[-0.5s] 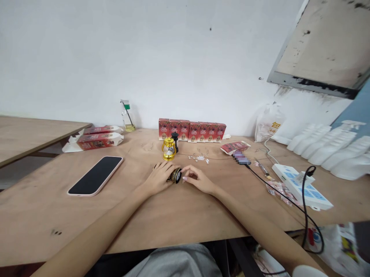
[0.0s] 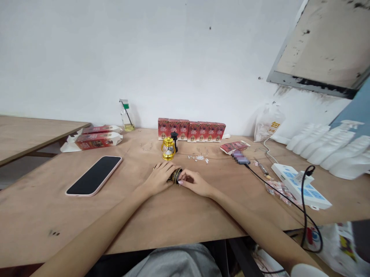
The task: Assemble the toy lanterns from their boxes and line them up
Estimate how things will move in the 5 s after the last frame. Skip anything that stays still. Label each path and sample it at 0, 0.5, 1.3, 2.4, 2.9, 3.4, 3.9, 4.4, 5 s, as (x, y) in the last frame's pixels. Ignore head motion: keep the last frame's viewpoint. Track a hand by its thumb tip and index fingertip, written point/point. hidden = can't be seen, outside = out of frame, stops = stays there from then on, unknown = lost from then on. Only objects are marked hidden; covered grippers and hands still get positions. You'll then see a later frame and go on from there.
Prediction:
bronze toy lantern with black handle: (174, 175) (175, 175) (174, 172) (170, 169) stops
left hand: (172, 179)/(180, 169) (172, 179)/(180, 168) (175, 173)/(184, 165) (181, 174)/(188, 167) (170, 169)/(178, 160) (168, 172)/(178, 161) stops
right hand: (179, 182)/(180, 180) (189, 174)/(194, 176) (183, 173)/(182, 172) (183, 174)/(184, 175) (190, 167)/(185, 167) (198, 162)/(196, 159) (204, 156)/(202, 153) (199, 168)/(202, 166) (195, 164)/(196, 163)

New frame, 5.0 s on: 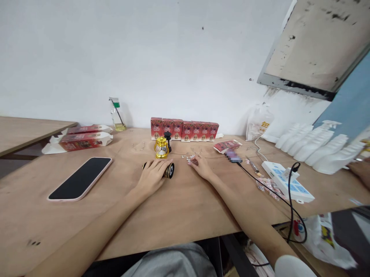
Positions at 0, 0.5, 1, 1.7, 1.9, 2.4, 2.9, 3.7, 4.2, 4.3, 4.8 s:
right hand: (189, 163)/(190, 163) (188, 164)/(190, 163) (189, 163)/(190, 164) (193, 159)/(194, 161) (193, 159)/(193, 160) (175, 171)/(176, 171) (172, 178)/(173, 174) (172, 178)/(172, 175) (171, 180)/(173, 176) stops

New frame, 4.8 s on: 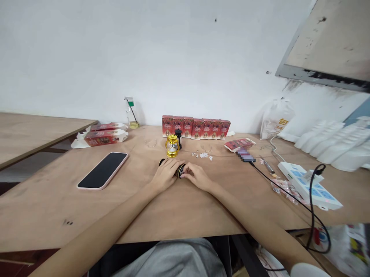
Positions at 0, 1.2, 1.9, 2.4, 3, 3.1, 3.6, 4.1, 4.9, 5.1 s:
bronze toy lantern with black handle: (176, 168) (164, 152) (155, 155) (157, 155) (157, 155) (157, 155) (157, 155) (157, 155) (170, 141) (171, 140)
left hand: (177, 173)/(184, 164) (174, 165)/(176, 164) (170, 166)/(173, 165) (175, 172)/(181, 166) (176, 173)/(181, 167) (176, 173)/(181, 167) (164, 185)/(170, 173) (159, 182)/(160, 169) (178, 156)/(176, 149) (178, 154)/(177, 148)
right hand: (181, 176)/(184, 174) (176, 175)/(182, 166) (182, 158)/(189, 150) (188, 149)/(193, 145) (189, 152)/(189, 147) (187, 153)/(187, 148) (194, 168)/(188, 164) (208, 176)/(204, 168) (194, 166)/(190, 156) (194, 166)/(190, 157)

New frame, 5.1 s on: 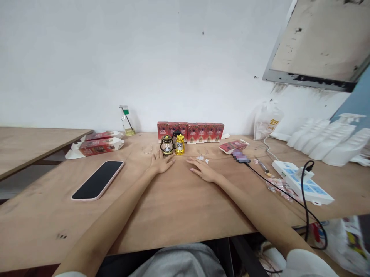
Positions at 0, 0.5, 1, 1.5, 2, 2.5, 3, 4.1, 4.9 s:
red cardboard lantern box: (162, 129) (162, 129) (162, 129) (163, 131) (162, 129) (163, 129) (162, 129) (160, 130) (181, 159)
left hand: (175, 160)/(174, 153) (178, 170)/(177, 161) (170, 132)/(174, 123) (163, 130)/(161, 123) (163, 135)/(164, 130) (164, 133)/(161, 125) (163, 131)/(161, 126) (163, 136)/(164, 124) (168, 155)/(157, 152)

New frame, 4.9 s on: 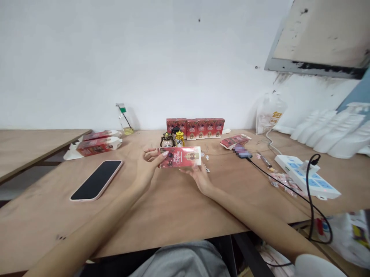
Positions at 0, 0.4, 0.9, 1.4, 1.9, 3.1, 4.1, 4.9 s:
red cardboard lantern box: (180, 157) (181, 162) (187, 158) (188, 157) (186, 160) (178, 167) (209, 142) (209, 141)
bronze toy lantern with black handle: hidden hidden (175, 157) (175, 155) (171, 161) (160, 170) (148, 156) (155, 164)
left hand: (166, 153)/(155, 150) (165, 158)/(161, 158) (158, 155)/(163, 158) (159, 159)/(159, 162) (164, 167)/(168, 160) (165, 173)/(164, 172) (143, 150)/(139, 149) (160, 160)/(156, 151)
right hand: (193, 163)/(191, 157) (192, 160)/(193, 159) (200, 153)/(194, 160) (200, 153)/(193, 159) (199, 154)/(194, 158) (190, 163)/(192, 159) (223, 145)/(218, 145) (210, 149)/(209, 147)

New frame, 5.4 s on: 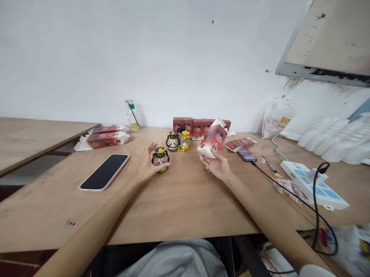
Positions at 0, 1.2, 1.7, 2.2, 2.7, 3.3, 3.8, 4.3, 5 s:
red cardboard lantern box: (213, 140) (201, 152) (201, 152) (203, 150) (200, 150) (201, 148) (200, 149) (198, 149) (201, 151)
left hand: (168, 161)/(156, 144) (185, 174)/(186, 165) (187, 176)/(187, 167) (188, 179)/(189, 175) (185, 179)/(191, 171) (187, 180)/(191, 175) (186, 180)/(186, 179) (185, 176)/(186, 174) (185, 178)/(188, 175)
right hand: (212, 152)/(209, 150) (196, 171)/(193, 164) (195, 171)/(192, 163) (198, 166)/(196, 162) (199, 163)/(195, 161) (205, 155)/(199, 156) (206, 157)/(200, 155) (206, 154)/(201, 154) (204, 156)/(203, 155)

